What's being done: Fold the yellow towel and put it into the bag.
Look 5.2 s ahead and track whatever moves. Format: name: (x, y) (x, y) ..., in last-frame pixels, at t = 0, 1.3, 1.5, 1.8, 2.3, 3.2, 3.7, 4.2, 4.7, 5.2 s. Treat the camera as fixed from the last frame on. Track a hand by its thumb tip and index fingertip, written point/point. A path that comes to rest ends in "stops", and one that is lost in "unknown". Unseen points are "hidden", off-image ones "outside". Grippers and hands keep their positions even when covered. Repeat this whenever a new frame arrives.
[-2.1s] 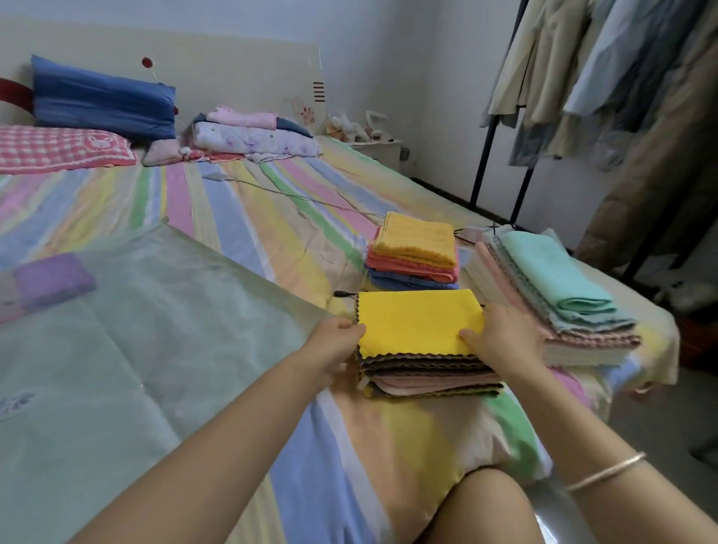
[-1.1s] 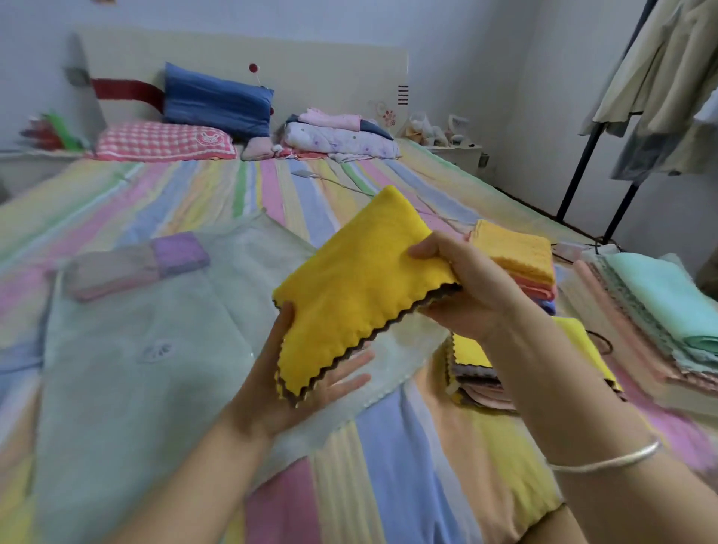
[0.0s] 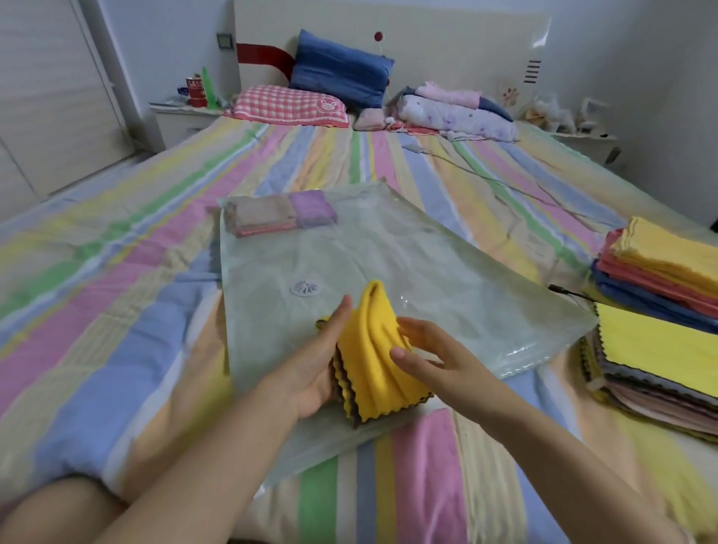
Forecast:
golden yellow towel with dark scalloped edge: (376, 359) (339, 347) (346, 377) (418, 374) (518, 409) (535, 391) (479, 373) (406, 299) (379, 247) (379, 202)
clear plastic vacuum storage bag: (365, 292) (365, 292) (365, 292) (365, 292) (365, 292) (365, 296) (380, 299) (391, 351) (382, 296) (367, 246)
left hand: (357, 300)/(382, 334) (326, 321)/(315, 347) (353, 326)/(323, 339) (409, 327)/(390, 314) (448, 394)/(431, 371) (414, 375)/(434, 381) (437, 331)/(486, 324) (366, 284)/(384, 279) (396, 249)/(402, 237) (399, 215)/(410, 219)
right hand: (387, 349)/(391, 318) (321, 374)/(321, 339) (375, 374)/(347, 344) (431, 336)/(439, 322) (498, 377)/(525, 352) (495, 387)/(517, 369) (446, 341)/(458, 338) (403, 295)/(414, 296) (383, 260)/(382, 264) (373, 222)/(384, 228)

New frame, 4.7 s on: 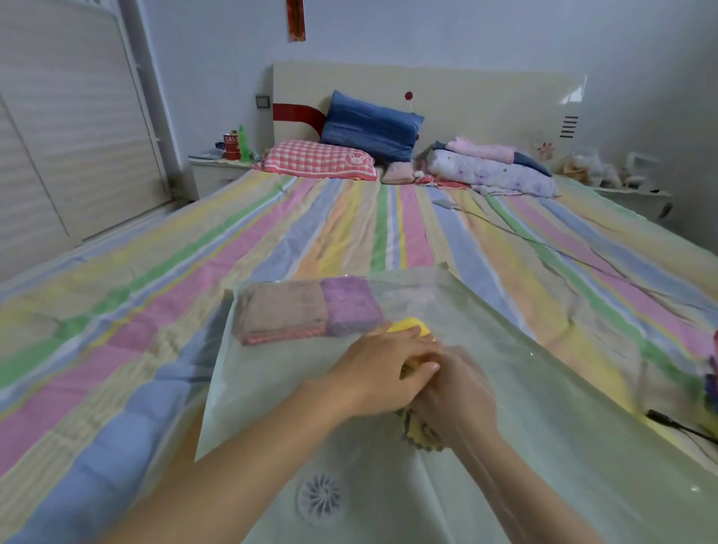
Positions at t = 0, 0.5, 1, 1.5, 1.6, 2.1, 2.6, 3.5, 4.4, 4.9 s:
golden yellow towel with dark scalloped edge: (415, 370) (413, 291) (406, 298) (408, 304) (406, 302) (403, 305) (402, 302) (422, 310) stops
clear plastic vacuum storage bag: (415, 421) (396, 353) (395, 367) (395, 374) (395, 374) (395, 374) (395, 374) (455, 503) (434, 496) (434, 496)
left hand: (436, 362)/(443, 339) (442, 322)/(457, 325) (380, 306)/(377, 284) (379, 308)/(375, 286) (379, 309)/(374, 286) (380, 317)/(373, 290) (380, 322)/(370, 289) outside/(698, 481) (716, 532)/(714, 512) outside
right hand: (416, 368)/(415, 369) (402, 303)/(415, 309) (413, 287)/(405, 285) (399, 291)/(396, 284) (393, 303)/(394, 282) (399, 290)/(401, 281) (407, 298)/(414, 304) outside outside outside

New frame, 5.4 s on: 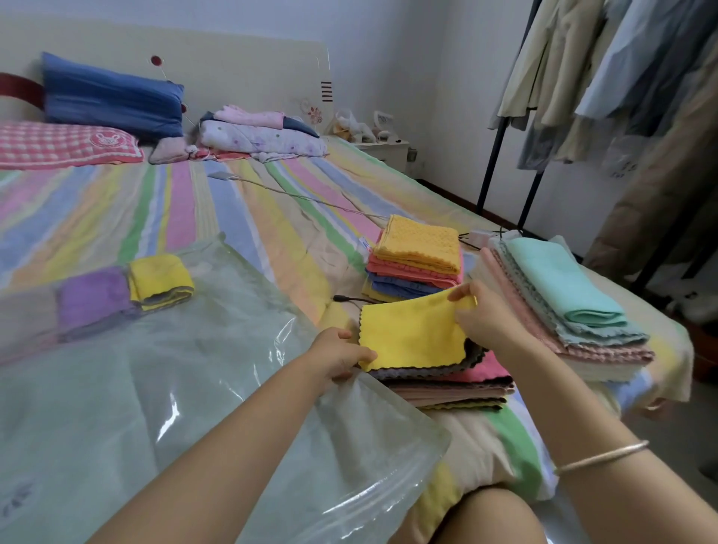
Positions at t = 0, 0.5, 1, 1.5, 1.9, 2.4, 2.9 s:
yellow towel with gray backing: (417, 332) (272, 275) (197, 443) (238, 453) (334, 449) (273, 523) (208, 329)
clear plastic vacuum storage bag: (168, 409) (168, 409) (168, 409) (168, 409) (152, 450) (131, 478) (140, 463)
left hand: (376, 354)/(352, 335) (182, 314)/(281, 330) (70, 401)/(158, 437) (158, 477)/(161, 483) outside/(258, 527) (208, 514)/(194, 513) (101, 403)/(146, 421)
right hand: (464, 312)/(449, 298) (333, 245)/(308, 205) (210, 417)/(188, 394) (251, 428)/(255, 367) (341, 441)/(335, 408) (268, 508)/(253, 502) (222, 362)/(214, 357)

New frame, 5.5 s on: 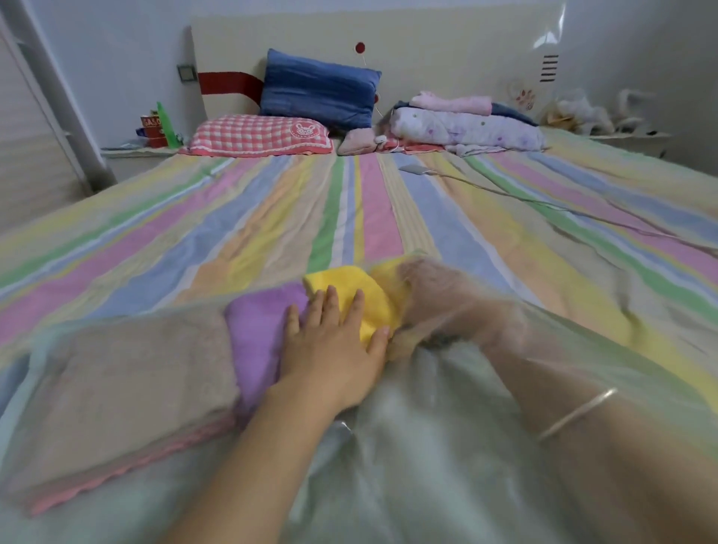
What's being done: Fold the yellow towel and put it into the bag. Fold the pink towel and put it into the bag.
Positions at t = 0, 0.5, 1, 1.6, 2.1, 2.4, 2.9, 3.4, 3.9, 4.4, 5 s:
yellow towel with gray backing: hidden (413, 288) (408, 287) (434, 296) stops
clear plastic vacuum storage bag: (359, 449) (359, 449) (359, 449) (359, 449) outside outside outside outside stops
left hand: (382, 322)/(358, 282) (390, 334)/(367, 291) (391, 350)/(369, 294) outside/(632, 485) unknown

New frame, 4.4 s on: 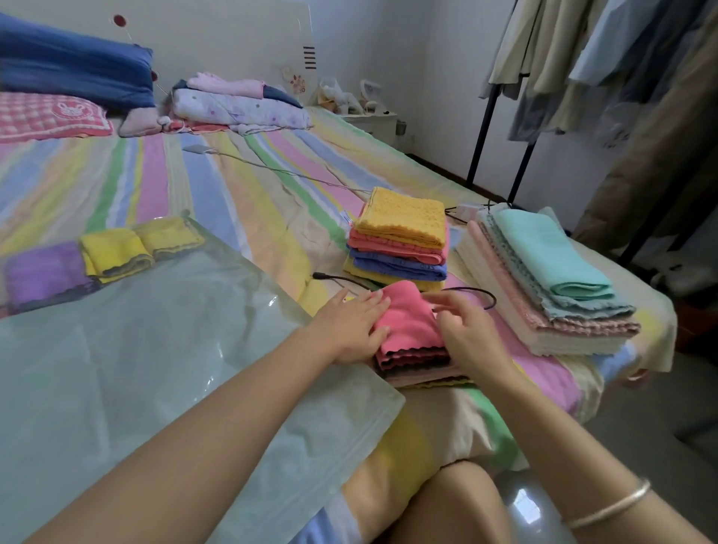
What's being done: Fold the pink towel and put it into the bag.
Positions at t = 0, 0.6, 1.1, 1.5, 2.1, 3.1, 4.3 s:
bright pink towel with gray backing: (408, 323) (349, 300) (96, 524) (77, 534) (92, 526) outside (3, 384)
clear plastic vacuum storage bag: (146, 381) (146, 381) (132, 408) (151, 402) (155, 395) (126, 398) (195, 386)
left hand: (388, 324)/(390, 291) (282, 389)/(266, 386) outside outside outside outside outside/(13, 326)
right hand: (439, 310)/(420, 293) (359, 289)/(366, 271) (139, 477)/(188, 420) (101, 490)/(180, 426) (111, 539)/(188, 409) (94, 489)/(100, 498) (43, 383)/(43, 367)

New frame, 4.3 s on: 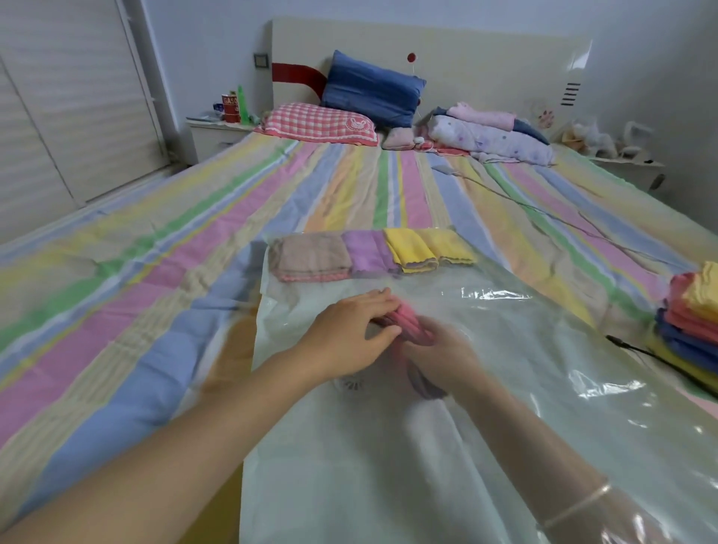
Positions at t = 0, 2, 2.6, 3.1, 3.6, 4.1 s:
bright pink towel with gray backing: (413, 342) (313, 238) (297, 240) (290, 244) (295, 249) (296, 250)
clear plastic vacuum storage bag: (438, 387) (385, 296) (384, 295) (381, 296) (381, 302) (392, 307)
left hand: (398, 325)/(405, 296) (290, 250)/(291, 260) (285, 251)/(290, 260) (285, 254)/(289, 262) (279, 265)/(291, 269) (278, 264)/(284, 263)
right hand: (400, 346)/(395, 331) (323, 237)/(326, 239) (298, 243)/(316, 237) (305, 248)/(295, 245) (289, 273)/(290, 255) (286, 280)/(296, 257)

